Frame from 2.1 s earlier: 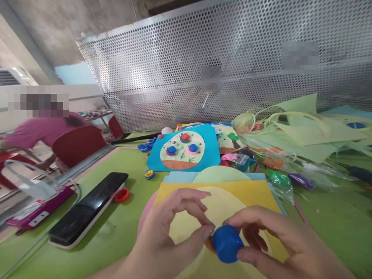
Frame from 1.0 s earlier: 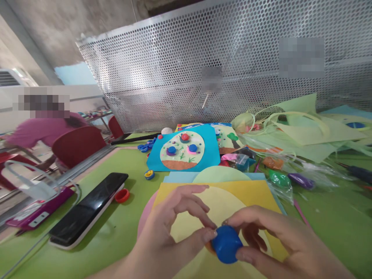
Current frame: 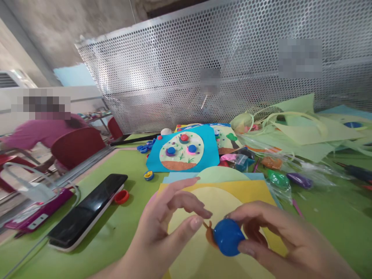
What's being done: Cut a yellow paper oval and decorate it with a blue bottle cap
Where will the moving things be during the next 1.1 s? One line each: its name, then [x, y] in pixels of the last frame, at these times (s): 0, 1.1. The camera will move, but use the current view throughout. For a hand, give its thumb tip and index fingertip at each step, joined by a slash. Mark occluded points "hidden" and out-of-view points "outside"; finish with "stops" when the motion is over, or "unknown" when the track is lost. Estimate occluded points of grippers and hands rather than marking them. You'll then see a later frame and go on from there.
blue bottle cap with orange clay snail body: [227, 236] [232, 221]
left hand: [207, 211]/[206, 181] [211, 207]/[210, 174]
right hand: [248, 237]/[238, 229] [254, 220]/[239, 213]

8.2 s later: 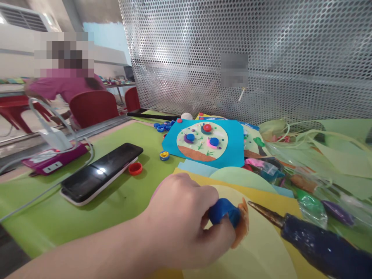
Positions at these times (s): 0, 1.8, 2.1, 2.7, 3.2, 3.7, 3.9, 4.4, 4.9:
blue bottle cap with orange clay snail body: [227, 215] [219, 198] [218, 191] [210, 180] [221, 193] [224, 201] [232, 220] [240, 242] [242, 190]
left hand: [223, 214]/[206, 224] [216, 191]/[199, 206] [215, 186]/[202, 202] [219, 173]/[211, 193] [231, 186]/[221, 209] [239, 196]/[229, 218] [260, 218]/[241, 241] [270, 233]/[252, 256] [213, 175]/[209, 179]

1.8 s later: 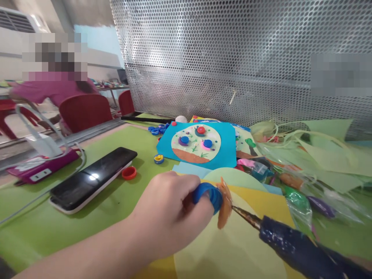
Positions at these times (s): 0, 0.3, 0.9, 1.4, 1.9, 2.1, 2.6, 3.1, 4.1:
blue bottle cap with orange clay snail body: [210, 199] [209, 192] [201, 182] [212, 194] [216, 201] [222, 219] [229, 239] [234, 190] [223, 197]
left hand: [207, 193]/[191, 208] [207, 188]/[193, 204] [210, 175]/[203, 195] [222, 187]/[213, 210] [230, 197]/[221, 218] [247, 216]/[231, 239] [256, 229]/[241, 253] [206, 177]/[202, 181] [191, 193]/[203, 203]

